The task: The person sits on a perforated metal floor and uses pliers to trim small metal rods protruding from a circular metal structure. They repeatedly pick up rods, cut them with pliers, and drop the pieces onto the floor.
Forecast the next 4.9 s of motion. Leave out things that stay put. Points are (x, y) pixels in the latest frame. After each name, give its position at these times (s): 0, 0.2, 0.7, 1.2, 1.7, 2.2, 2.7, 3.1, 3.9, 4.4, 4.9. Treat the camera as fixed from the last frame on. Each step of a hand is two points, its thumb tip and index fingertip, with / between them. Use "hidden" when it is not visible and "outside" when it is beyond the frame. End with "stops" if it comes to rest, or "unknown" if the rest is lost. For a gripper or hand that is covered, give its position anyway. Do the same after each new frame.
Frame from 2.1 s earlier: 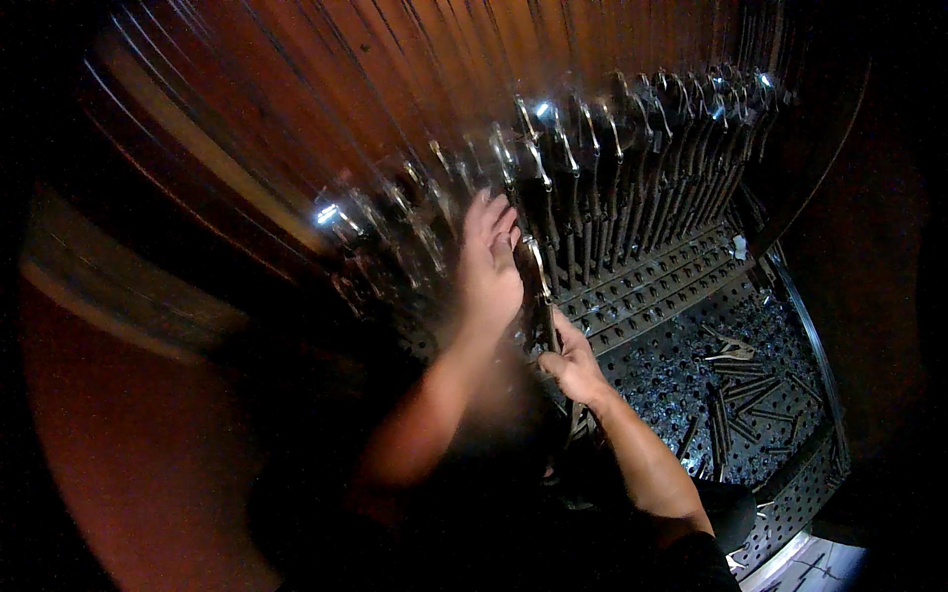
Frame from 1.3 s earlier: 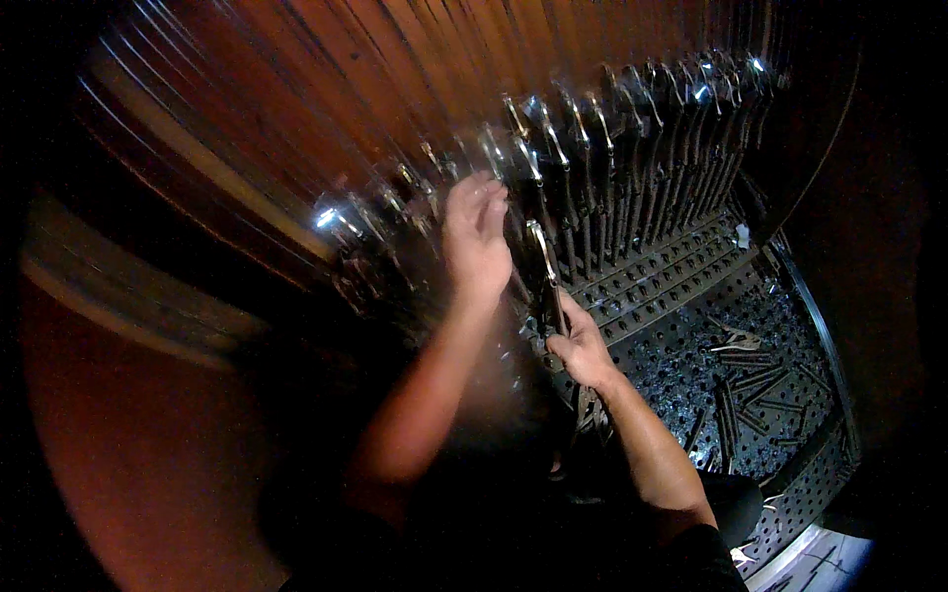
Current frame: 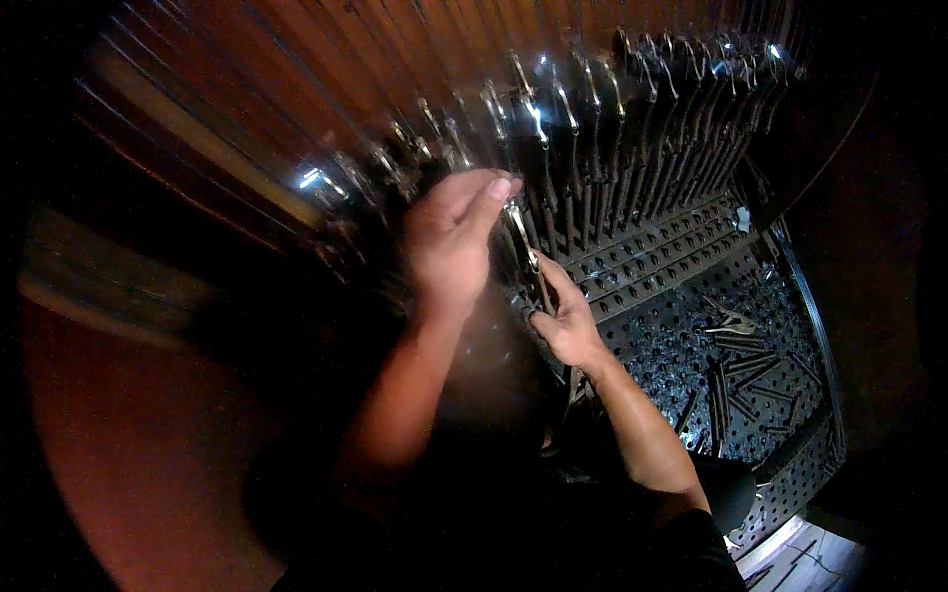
silver locking pliers: (524, 249) (524, 250) (528, 249) (526, 252) (527, 248) (519, 254) (502, 249) (485, 215) (479, 185) hidden hidden
silver locking pliers: hidden hidden hidden hidden hidden hidden hidden (573, 378) (573, 378) (576, 385) (617, 323)
left hand: (500, 184)/(499, 178) (499, 185)/(500, 178) (503, 186)/(500, 180) (501, 187)/(504, 182) (551, 266)/(500, 199) (551, 282)/(529, 256) (541, 266)/(528, 254) (553, 261)/(528, 239) (522, 235)/(501, 233) (520, 269)/(495, 235) (587, 357)/(577, 329)
right hand: (539, 316)/(531, 253) (537, 315)/(532, 251) (536, 312)/(532, 253) (532, 308)/(529, 255) (530, 302)/(534, 264) (525, 296)/(524, 264) (500, 292)/(510, 254) (553, 396)/(551, 402) (537, 439)/(544, 448) (553, 403)/(565, 414) (576, 369)/(572, 375)

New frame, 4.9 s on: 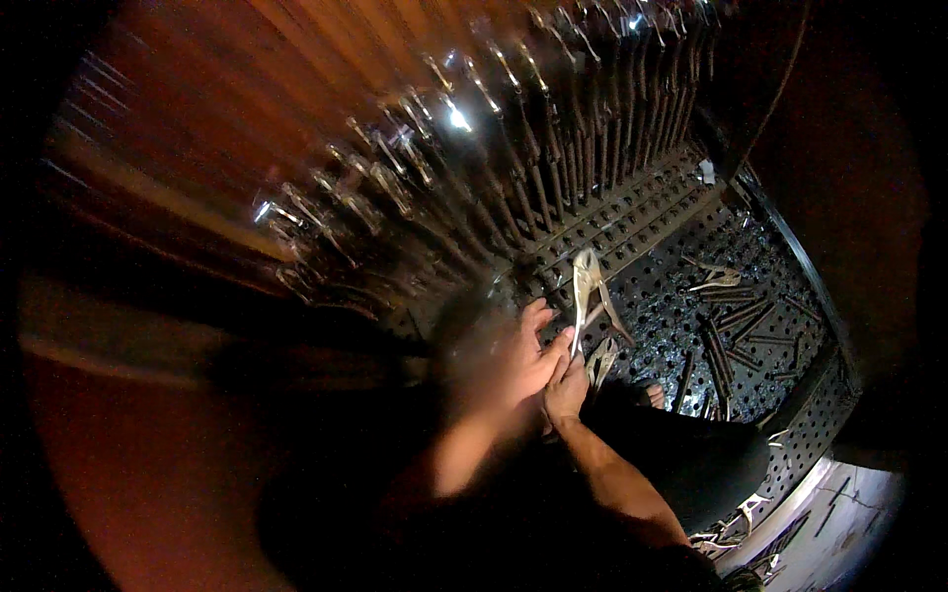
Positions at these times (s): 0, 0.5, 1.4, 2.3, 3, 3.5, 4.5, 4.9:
silver locking pliers: (590, 296) (516, 289) (453, 277) (437, 292) (432, 298) (472, 309) (531, 347) (533, 364)
left hand: (565, 334)/(551, 309) (527, 280)/(557, 268) (437, 308)/(507, 281) (481, 327)/(509, 324) (474, 322)/(488, 334) (498, 329)/(529, 350) (556, 407)/(554, 392) (559, 417)/(551, 418)
right hand: (560, 349)/(559, 356) (573, 326)/(577, 315) (541, 350)/(547, 365) (531, 378)/(524, 380) (510, 387)/(504, 363) (543, 393)/(556, 388) (563, 445)/(574, 451) (553, 462)/(562, 466)

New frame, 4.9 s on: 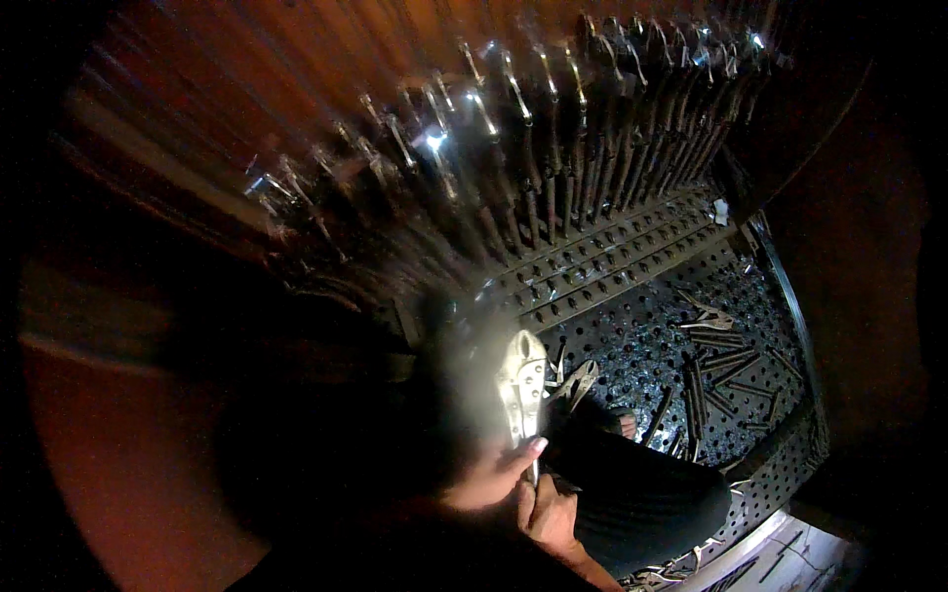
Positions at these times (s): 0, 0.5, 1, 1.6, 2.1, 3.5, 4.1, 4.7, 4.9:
silver locking pliers: (523, 397) (512, 392) (493, 399) (502, 378) (475, 380) (463, 374) (497, 400) (501, 413) (493, 417)
silver locking pliers: (578, 385) (578, 385) (578, 385) (578, 385) (578, 385) (579, 379) (581, 389) (576, 396) (571, 405)
left hand: (537, 445)/(528, 442) (526, 444)/(530, 440) (522, 447)/(516, 449) (519, 411)/(544, 404) (502, 417)/(531, 401) (476, 401)/(489, 386) (507, 435)/(518, 403) (503, 451)/(511, 426) (496, 452)/(501, 405)
right hand: (523, 486)/(531, 491) (529, 489)/(537, 481) (523, 501)/(532, 500) (533, 466)/(535, 462) (514, 480)/(506, 496) (591, 400)/(585, 382) (579, 413)/(563, 396) (592, 417)/(576, 379) (587, 419)/(569, 375)

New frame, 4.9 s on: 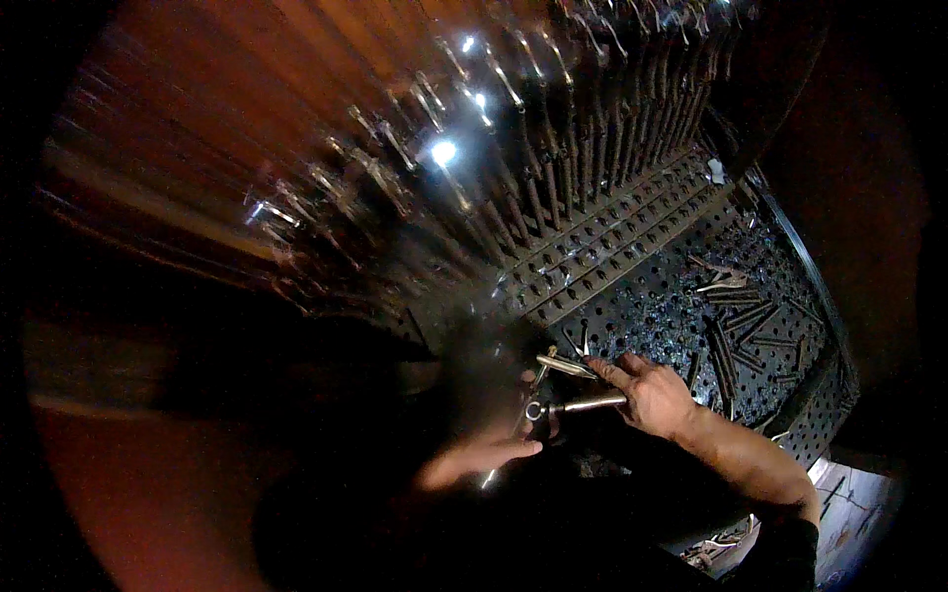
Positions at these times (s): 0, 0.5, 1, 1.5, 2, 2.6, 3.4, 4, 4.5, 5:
silver locking pliers: (526, 414) (532, 420) (508, 400) (526, 389) (553, 382) (585, 356) hidden hidden hidden hidden
silver locking pliers: (604, 389) (599, 396) (659, 339) (674, 342) (682, 352) (662, 361) (618, 417) (572, 297) (573, 296) (556, 298)
left hand: (535, 449)/(532, 401) (548, 448)/(543, 441) (523, 421)/(544, 424) (538, 423)/(538, 377) (564, 395)/(564, 371) (608, 364)/(594, 344) (601, 401)/(615, 363) (588, 322)/(623, 331) (604, 314)/(615, 345) (597, 317)/(601, 347)
right hand: (621, 401)/(597, 359) (618, 400)/(592, 358) (654, 348)/(629, 336) (693, 345)/(646, 317) (701, 326)/(659, 315) (668, 345)/(634, 349) (614, 398)/(601, 398) (641, 374)/(622, 412) (649, 380)/(616, 353) (610, 394)/(603, 367)

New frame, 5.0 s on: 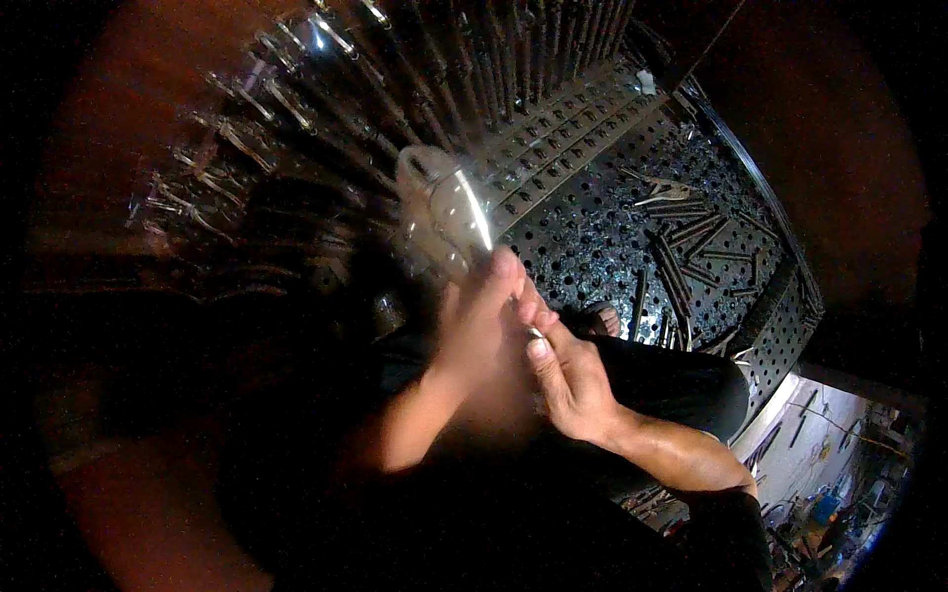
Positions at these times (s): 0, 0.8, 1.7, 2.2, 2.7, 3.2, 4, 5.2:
silver locking pliers: hidden hidden (527, 301) (519, 311) (526, 305) (575, 286) (523, 310) (523, 307)
silver locking pliers: (459, 234) (490, 251) (418, 329) (405, 312) (411, 326) (443, 331) (460, 345) (446, 311)
left hand: (504, 252)/(517, 287) (525, 322)/(525, 327) (435, 356)/(465, 322) (414, 328)/(436, 305) (422, 348)/(440, 333) (454, 352)/(469, 328) (475, 374)/(473, 365) (435, 307)/(413, 259)
right hand: (538, 340)/(528, 307) (563, 340)/(578, 341) (487, 396)/(493, 413) (510, 305)/(505, 288) (532, 310)/(528, 297) (574, 315)/(553, 291) (566, 333)/(518, 289) (484, 264)/(485, 264)

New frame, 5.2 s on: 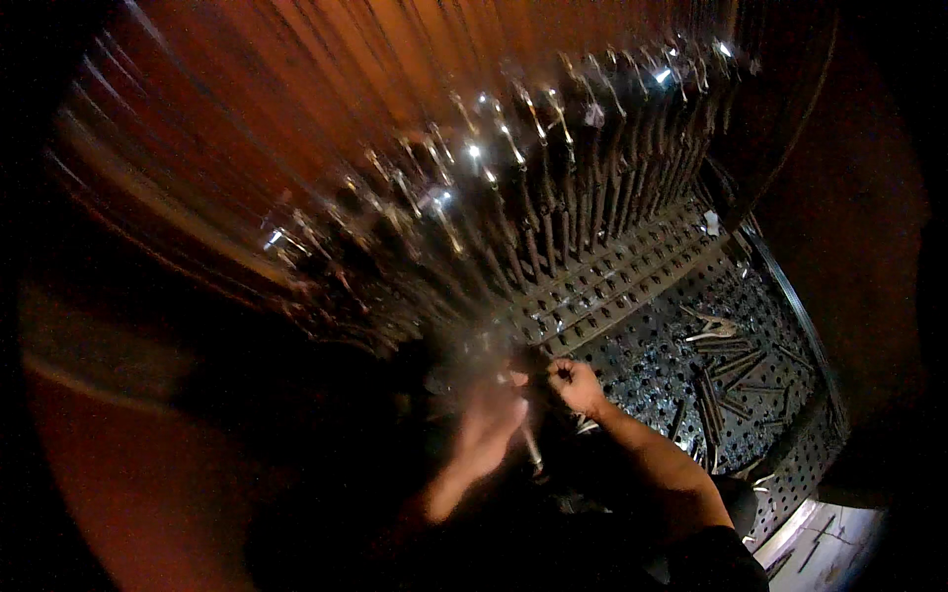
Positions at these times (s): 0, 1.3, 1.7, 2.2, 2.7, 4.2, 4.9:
silver locking pliers: (521, 414) (535, 260) (528, 257) (524, 258) (520, 263) (507, 279) (506, 282)
left hand: (512, 410)/(503, 368) (479, 207)/(441, 176) (458, 194)/(420, 158) (476, 181)/(436, 148) (471, 182)/(440, 158) (465, 214)/(462, 207) (470, 216)/(467, 210)
right hand: (549, 379)/(549, 378) (527, 339)/(529, 276) (523, 337)/(527, 273) (516, 341)/(523, 280) (515, 342)/(522, 283) (505, 336)/(505, 297) (502, 339)/(508, 291)

